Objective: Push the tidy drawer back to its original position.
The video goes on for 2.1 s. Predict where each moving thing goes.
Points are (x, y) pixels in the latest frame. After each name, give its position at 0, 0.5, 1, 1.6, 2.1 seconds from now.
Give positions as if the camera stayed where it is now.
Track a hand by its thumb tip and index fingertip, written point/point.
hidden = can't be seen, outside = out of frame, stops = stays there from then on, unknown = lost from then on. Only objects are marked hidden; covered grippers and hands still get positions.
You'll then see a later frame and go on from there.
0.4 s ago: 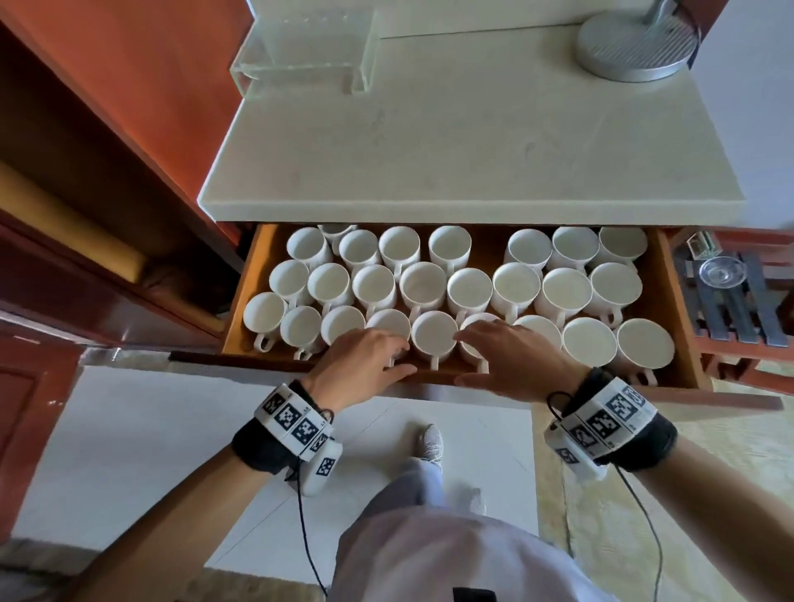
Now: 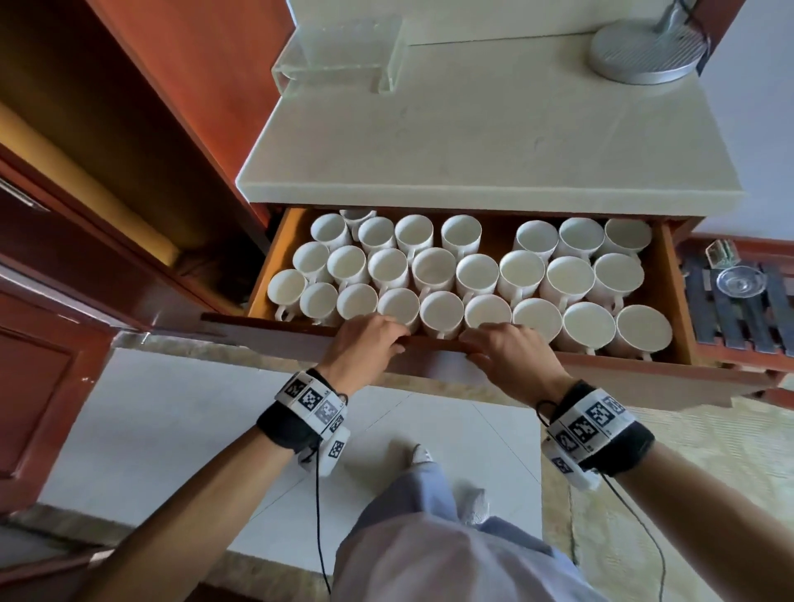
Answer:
wooden drawer of white mugs: (457, 323) (456, 312) (455, 284) (461, 236) (459, 232)
left hand: (401, 351)/(408, 337) (404, 336)/(399, 324) (415, 289)/(412, 197) (422, 233)/(419, 186) (426, 228)/(423, 192)
right hand: (469, 356)/(457, 338) (471, 340)/(467, 330) (477, 289)/(485, 217) (485, 233)/(488, 180) (486, 220)/(491, 180)

